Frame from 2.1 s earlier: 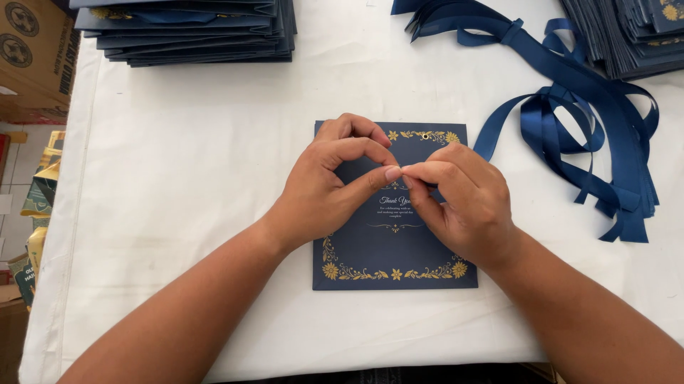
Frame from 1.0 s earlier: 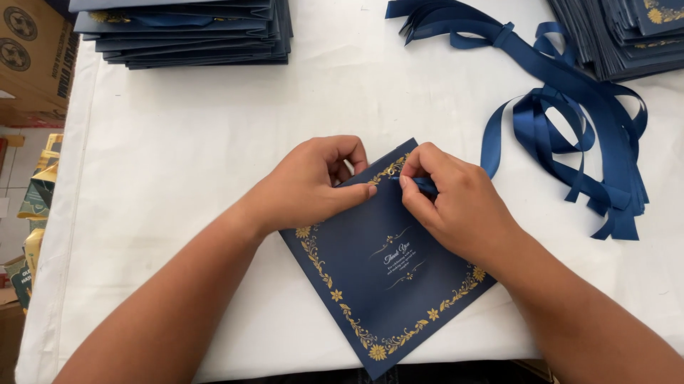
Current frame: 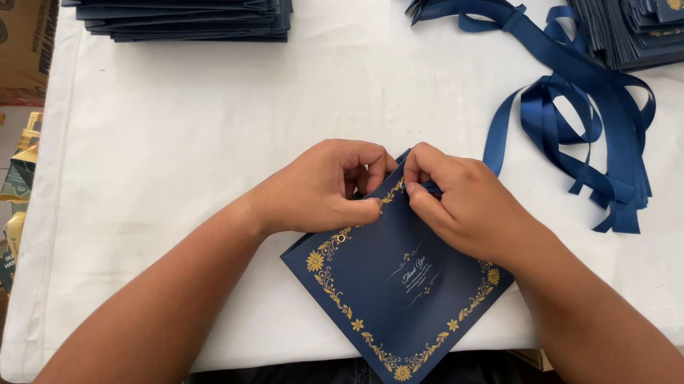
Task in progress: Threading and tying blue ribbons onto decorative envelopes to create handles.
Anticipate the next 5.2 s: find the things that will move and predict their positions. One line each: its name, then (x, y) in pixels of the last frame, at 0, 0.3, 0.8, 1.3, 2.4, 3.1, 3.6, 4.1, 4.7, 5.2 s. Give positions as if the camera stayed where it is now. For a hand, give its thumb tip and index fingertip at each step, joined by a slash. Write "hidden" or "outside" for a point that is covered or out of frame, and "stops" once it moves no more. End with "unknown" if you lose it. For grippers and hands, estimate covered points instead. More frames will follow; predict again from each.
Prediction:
navy Thank You envelope with gold floral border: (406, 269) (407, 269) (408, 269) (398, 268) (385, 265) (393, 262) (410, 264) (425, 266) stops
blue satin ribbon strip: (494, 155) (487, 151) (487, 142) (485, 154) (414, 188) (388, 131) (382, 144) (414, 154) (425, 151) (417, 174)
left hand: (366, 206)/(357, 196) (365, 205)/(358, 195) (381, 187)/(369, 195) (381, 176)/(392, 146) (355, 125)/(363, 105) (382, 153)/(366, 147) (291, 59)/(306, 42) (453, 260)/(463, 137) (381, 130)/(388, 107) (405, 174)/(404, 111)
right hand: (422, 191)/(417, 191) (420, 192)/(418, 190) (409, 181)/(411, 181) (399, 185)/(403, 185) (407, 203)/(401, 156) (382, 177)/(416, 160) (412, 166)/(405, 151) (445, 185)/(474, 110) (459, 132)/(455, 120) (434, 151)/(425, 115)

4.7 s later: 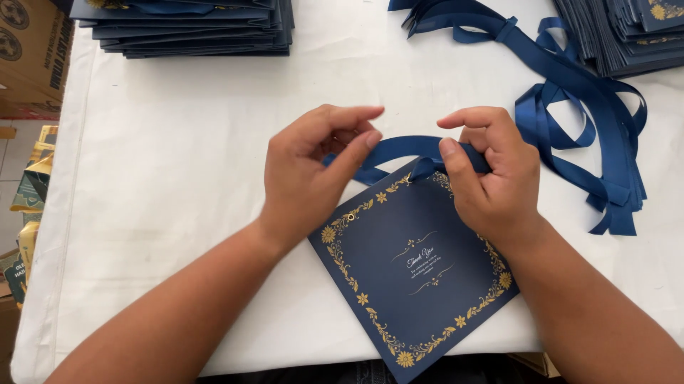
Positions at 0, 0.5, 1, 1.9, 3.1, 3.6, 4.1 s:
blue satin ribbon strip: (417, 155) (409, 177) (415, 188) (410, 177) (415, 174) (423, 177) (402, 163)
left hand: (374, 135)/(380, 113) (399, 177)/(397, 117) (394, 165)/(381, 93) (391, 161)/(390, 165) (398, 169)/(394, 165) (388, 164)/(397, 163) (385, 161)/(396, 129)
right hand: (449, 136)/(445, 125) (425, 155)/(415, 121) (388, 190)/(398, 158) (407, 175)/(402, 179) (406, 173)/(406, 169) (407, 171)/(406, 175) (406, 169)/(407, 177)

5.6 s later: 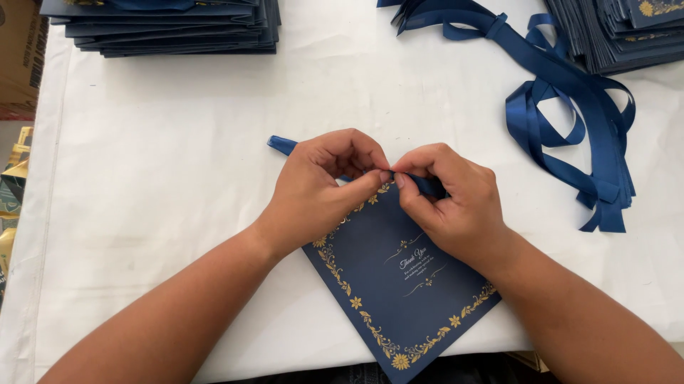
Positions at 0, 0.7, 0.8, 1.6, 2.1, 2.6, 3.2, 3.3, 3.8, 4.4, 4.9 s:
navy Thank You envelope with gold floral border: (411, 261) (411, 261) (411, 261) (411, 261) (411, 261) (411, 261) (411, 265) (415, 265) (424, 255) stops
blue satin ribbon strip: (422, 185) (395, 176) (382, 173) (415, 179) (410, 168) (412, 179) (380, 180) (387, 177) (461, 160) (466, 156) (468, 166)
left hand: (381, 175)/(386, 172) (367, 173)/(384, 171) (366, 172)/(385, 171) (386, 171)/(385, 176) (385, 178)/(383, 184) (387, 172)/(387, 177) (343, 231)/(316, 222) (349, 223)/(323, 214) (369, 198)/(367, 202) (356, 166)/(367, 194) (359, 194)/(369, 196)
right hand: (404, 174)/(400, 168) (390, 180)/(387, 166) (392, 174)/(389, 169) (400, 172)/(401, 173) (400, 175)/(396, 176) (400, 175)/(403, 174) (401, 175)/(405, 182) (405, 179)/(407, 183) (394, 203)/(400, 204) (388, 202)/(397, 203) (379, 208)/(400, 215)

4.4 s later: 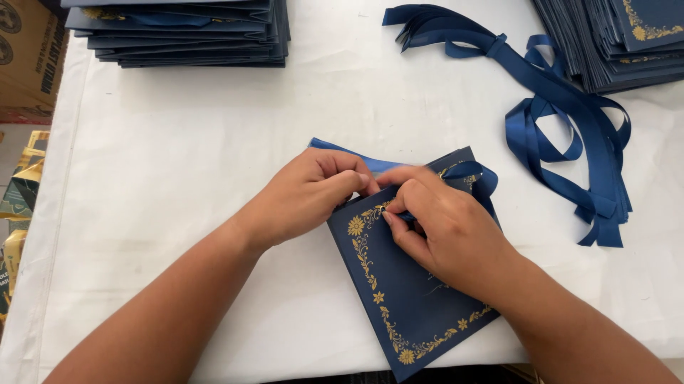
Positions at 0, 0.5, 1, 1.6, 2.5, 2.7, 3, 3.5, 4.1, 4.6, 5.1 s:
navy Thank You envelope with gold floral border: (427, 265) (425, 264) (415, 270) (411, 296) (392, 294) stops
blue satin ribbon strip: (468, 171) (470, 180) (369, 211) (394, 227) (388, 215) (393, 216) (390, 213) (391, 213) (389, 217) (390, 221) (390, 214)
left hand: (362, 177)/(372, 205) (364, 205)/(374, 207) (312, 112)/(305, 69) (349, 180)/(335, 191) (358, 151)/(350, 138) (383, 211)/(374, 197) (370, 212)/(369, 218) (368, 198)/(366, 206) (374, 166)/(368, 161) (357, 178)/(344, 190) (362, 164)/(351, 174)
right hand: (392, 213)/(401, 214) (383, 219)/(404, 227) (398, 237)/(376, 188) (397, 200)/(408, 190) (416, 172)/(435, 176) (404, 231)/(430, 212) (408, 213)/(411, 215) (426, 200)/(412, 193) (434, 163)/(417, 155) (403, 185)/(414, 185) (416, 163)/(421, 172)

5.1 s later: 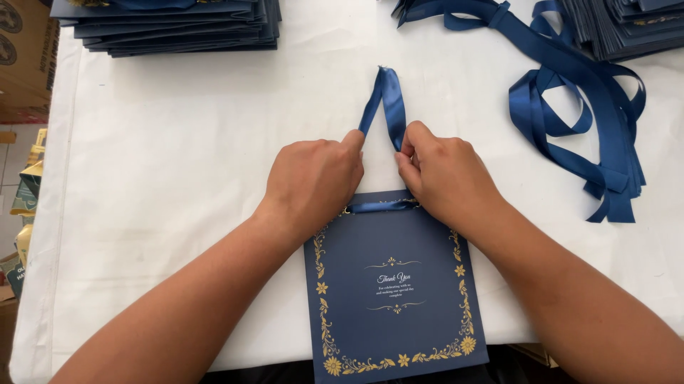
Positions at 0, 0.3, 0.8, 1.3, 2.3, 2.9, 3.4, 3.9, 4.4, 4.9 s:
navy Thank You envelope with gold floral border: (394, 286) (392, 282) (388, 289) (390, 303) (395, 290) stops
blue satin ribbon strip: (382, 206) (378, 203) (377, 209) (380, 222) (382, 210) stops
left hand: (348, 156)/(338, 168) (354, 137)/(339, 144) (345, 100)/(339, 107) (362, 108)/(348, 112) (346, 78)/(358, 85) (370, 100)/(369, 108) (373, 99)/(369, 105) (371, 106)/(371, 98) (358, 88)/(356, 100) (354, 79)/(345, 95)
right hand: (404, 150)/(410, 158) (419, 108)/(416, 129) (387, 117)/(398, 116) (392, 119)/(394, 77) (380, 106)/(388, 109) (378, 99)/(389, 110) (376, 98)/(380, 107) (370, 108)/(376, 115) (364, 128)/(370, 128) (351, 140)/(379, 131)

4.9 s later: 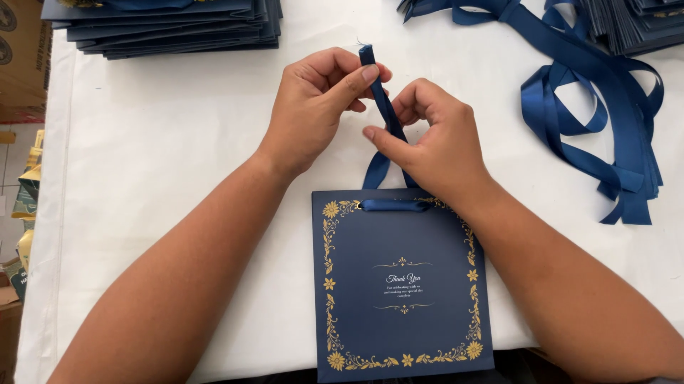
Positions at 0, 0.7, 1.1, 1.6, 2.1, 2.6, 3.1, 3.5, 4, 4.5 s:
navy Thank You envelope with gold floral border: (402, 285) (404, 268) (401, 222) (397, 232) (390, 241) (393, 235) (392, 230) (392, 226) stops
blue satin ribbon strip: (393, 205) (392, 188) (392, 140) (380, 132) (371, 144) (385, 142) (388, 135) (393, 132) (397, 129) (397, 128)
left hand: (376, 70)/(366, 86) (355, 54)/(339, 72) (378, 75)/(371, 85) (373, 123)/(390, 52) (358, 131)/(380, 65) (378, 109)/(403, 20) (377, 109)/(395, 11) (381, 108)/(399, 11) (389, 89)/(375, 33) (394, 102)/(398, 105)
right hand: (369, 132)/(398, 124) (390, 124)/(383, 128) (416, 119)/(405, 132) (372, 114)/(391, 136) (381, 127)/(386, 145) (394, 115)/(405, 131) (397, 115)/(395, 121) (394, 106)/(414, 127) (414, 103)/(408, 96) (407, 105)/(409, 97)

